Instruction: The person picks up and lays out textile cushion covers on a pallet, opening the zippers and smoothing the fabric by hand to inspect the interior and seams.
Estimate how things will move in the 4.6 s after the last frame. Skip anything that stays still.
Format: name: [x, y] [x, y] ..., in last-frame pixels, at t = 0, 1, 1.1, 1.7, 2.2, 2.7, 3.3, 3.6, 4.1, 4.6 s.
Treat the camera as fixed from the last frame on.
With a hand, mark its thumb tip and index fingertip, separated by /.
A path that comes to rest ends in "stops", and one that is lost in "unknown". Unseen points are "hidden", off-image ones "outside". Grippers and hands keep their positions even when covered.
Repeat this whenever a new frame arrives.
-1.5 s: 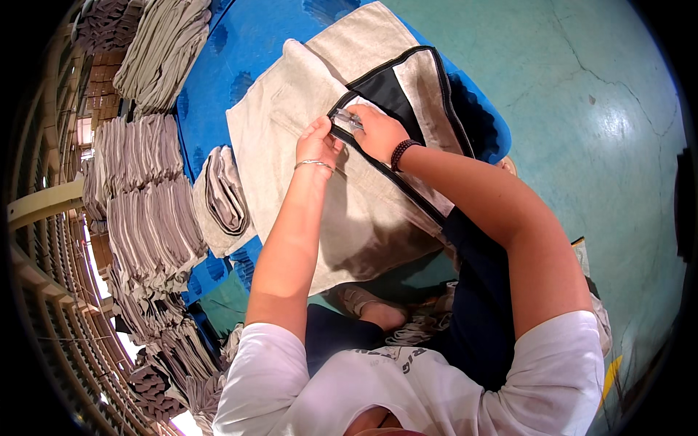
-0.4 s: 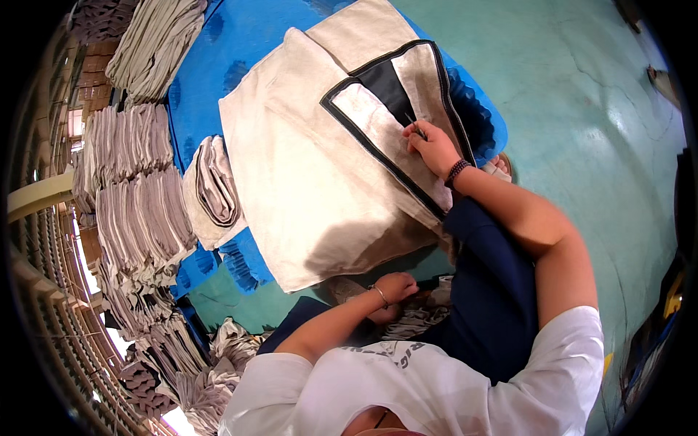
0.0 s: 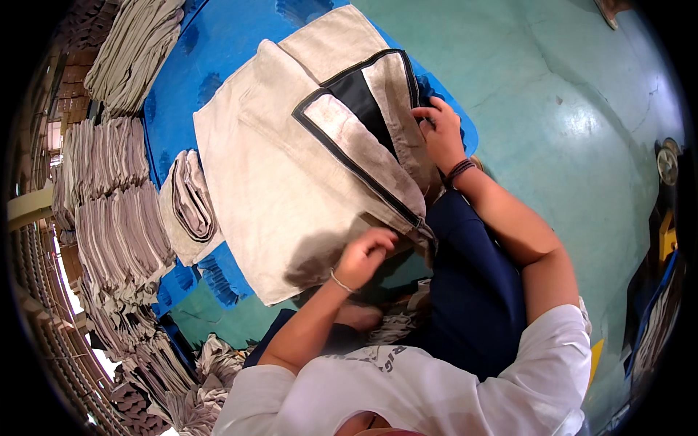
beige cushion cover with black zipper: [311, 158] [298, 167] [297, 166] [293, 164] [314, 155] [314, 163] [308, 158] stops
small metal thread snips: [430, 120] [368, 186] [369, 189] [352, 170] [452, 108] [435, 153] [409, 216] [376, 124] [332, 80] [354, 71]
left hand: [380, 252]/[389, 246] [343, 159]/[328, 131] [344, 155]/[335, 130] [324, 143]/[333, 131] [314, 147]/[333, 133] [313, 149]/[331, 134] [315, 153]/[333, 145] [318, 153]/[334, 141] stops
right hand: [427, 123]/[419, 109] [380, 180]/[367, 164] [380, 182]/[365, 166] [366, 159]/[348, 147] [443, 113]/[433, 106] [451, 230]/[445, 228] [415, 201]/[398, 193] [368, 131]/[357, 114] [333, 91]/[338, 83] [346, 79]/[351, 75]

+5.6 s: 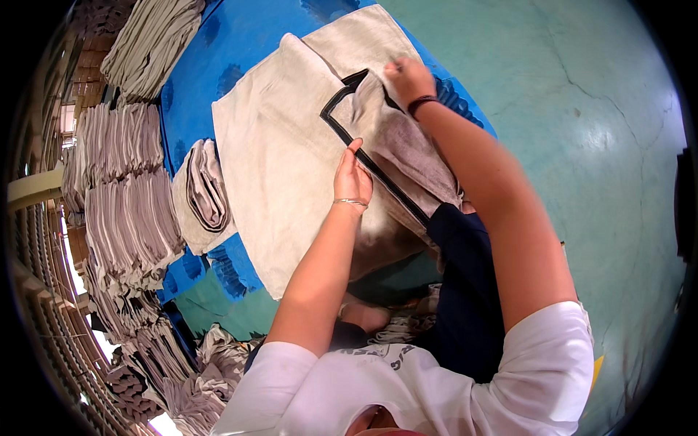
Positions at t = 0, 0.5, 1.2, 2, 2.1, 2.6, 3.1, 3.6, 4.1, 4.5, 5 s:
small metal thread snips: [397, 65] [373, 100] [369, 102] [395, 86] [429, 93] [518, 124] [487, 98] [458, 109] [424, 120] [440, 111] [503, 99]
left hand: [346, 149]/[359, 140] [336, 140]/[346, 133] [342, 117]/[340, 88] [328, 126]/[323, 103] [325, 129]/[315, 112] [360, 150]/[349, 144] [440, 200]/[447, 180] [389, 232]/[391, 220] [378, 210]/[379, 199] stops
right hand: [386, 66]/[395, 67] [366, 105]/[364, 95] [359, 111]/[363, 97] [385, 85]/[384, 89] [440, 58]/[440, 62] [507, 132]/[510, 121] [469, 102]/[464, 87] [443, 116]/[434, 105] [418, 134]/[418, 114] [430, 113]/[432, 113] [498, 95]/[499, 96]

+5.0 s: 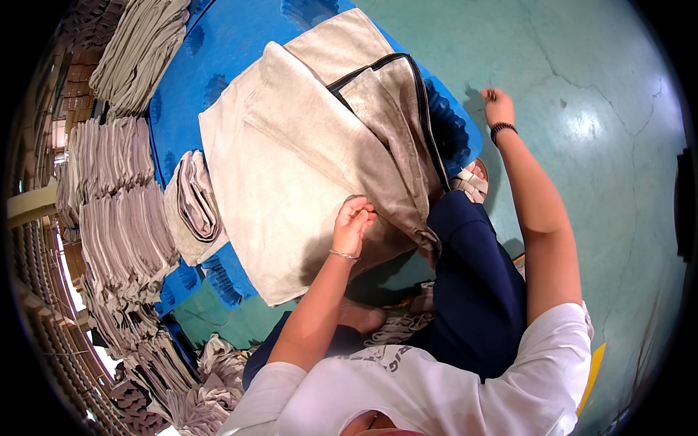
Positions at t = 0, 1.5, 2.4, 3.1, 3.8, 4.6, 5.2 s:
beige cushion cover with black zipper: [318, 156] [319, 158] [325, 156] [323, 157] [342, 189] [321, 137] [360, 178]
small metal thread snips: [491, 95] hidden hidden hidden [500, 141] hidden hidden
left hand: [366, 211]/[365, 200] [430, 157]/[417, 135] [286, 284]/[289, 280] [268, 279]/[264, 277] [233, 291]/[230, 271] [239, 239]/[240, 239] [258, 259]/[263, 255]
right hand: [486, 92]/[487, 92] [424, 138]/[413, 131] [444, 155]/[425, 146] [453, 195]/[438, 187] [486, 162]/[482, 155] [449, 116]/[456, 102] [495, 121]/[494, 111]

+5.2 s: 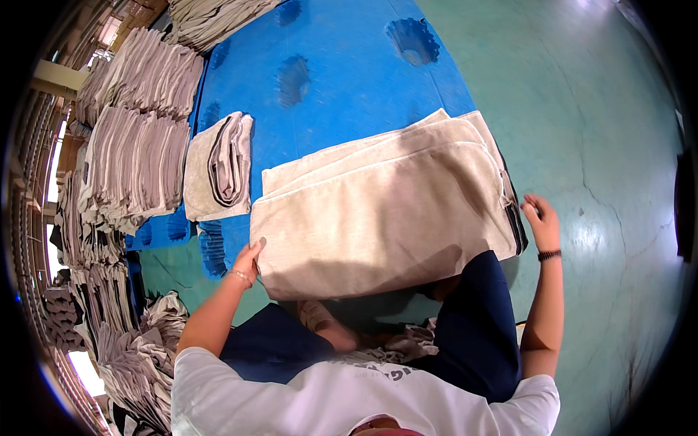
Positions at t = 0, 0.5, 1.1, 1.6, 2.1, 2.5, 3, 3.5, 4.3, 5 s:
beige cushion cover with black zipper: [384, 209] [376, 196] [394, 199] [412, 182] [349, 215] [353, 215] [321, 197] [390, 197] [395, 209] [394, 211]
small metal thread snips: hidden hidden hidden hidden [371, 319] [381, 292] [390, 267] [427, 251] [479, 225] [488, 247]
left hand: [262, 243]/[265, 240] [249, 205]/[246, 198] [353, 262]/[344, 228] [430, 261]/[435, 230] [252, 230]/[286, 225] [309, 231]/[292, 226] [280, 209]/[259, 184] [393, 320]/[410, 294] [319, 259]/[335, 251] [371, 285]/[357, 253]
right hand: [524, 207]/[526, 199] [504, 188]/[513, 171] [511, 249]/[505, 247] [540, 181]/[542, 170] [379, 322]/[359, 308] [382, 299]/[369, 284] [386, 274]/[374, 256] [454, 216]/[439, 209] [470, 223]/[458, 215] [453, 258]/[463, 248]

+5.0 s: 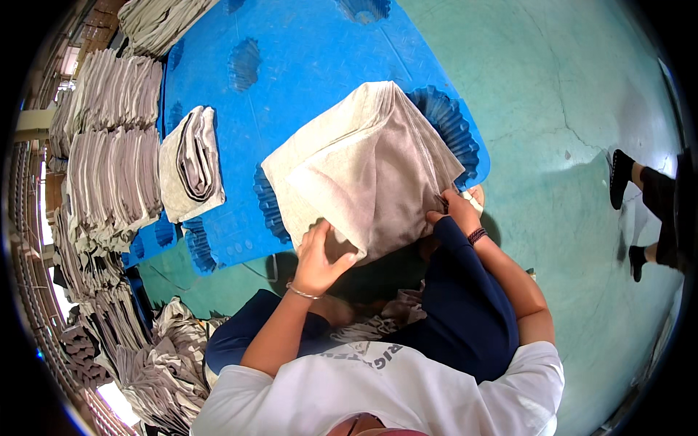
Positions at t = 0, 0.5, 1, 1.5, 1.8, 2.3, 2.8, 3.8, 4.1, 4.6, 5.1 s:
beige cushion cover with black zipper: [362, 174] [357, 170] [357, 176] [358, 182] [358, 181] [95, 150] [173, 168] [164, 148] stops
small metal thread snips: [469, 198] [483, 185] hidden hidden hidden hidden hidden hidden hidden hidden hidden
beige cushion cover with black zipper: hidden hidden hidden [205, 391] [205, 391] [205, 391] [205, 391] [205, 391] [205, 391] [205, 391] outside
left hand: [350, 254]/[330, 224] [392, 255]/[409, 234] [329, 248]/[306, 236] [335, 244]/[337, 236] [303, 235]/[319, 219] [88, 198]/[96, 183] [183, 197]/[194, 197] [187, 157]/[194, 159] [231, 189]/[236, 186] [277, 345]/[270, 341] [293, 364]/[272, 362]
right hand: [434, 215]/[443, 203] [475, 180]/[468, 181] [438, 182]/[451, 157] [440, 187]/[452, 165] [475, 174]/[470, 168] [465, 189]/[464, 189] [476, 208]/[472, 209] [495, 236]/[496, 235] [472, 229]/[473, 224] [416, 257]/[409, 248] [410, 260]/[397, 248]

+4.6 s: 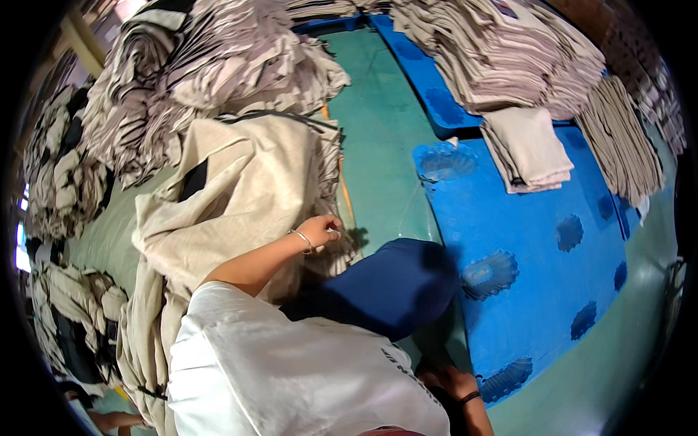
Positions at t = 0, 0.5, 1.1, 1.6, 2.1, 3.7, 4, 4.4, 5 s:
beige cushion cover with black zipper: [231, 202] [231, 209] [231, 214] [229, 213] [235, 217] [658, 240] [541, 315] stops
left hand: [337, 236]/[338, 226] [315, 254]/[310, 223] [236, 202]/[233, 183] [277, 293]/[289, 271] [218, 182]/[227, 166] [600, 107]/[601, 103] [460, 209]/[456, 208] [478, 237]/[475, 225] [489, 212]/[489, 207]
right hand: [439, 376]/[441, 369] [447, 377]/[451, 366] [448, 373]/[450, 362] [445, 376]/[446, 365] [446, 362]/[445, 353] unknown

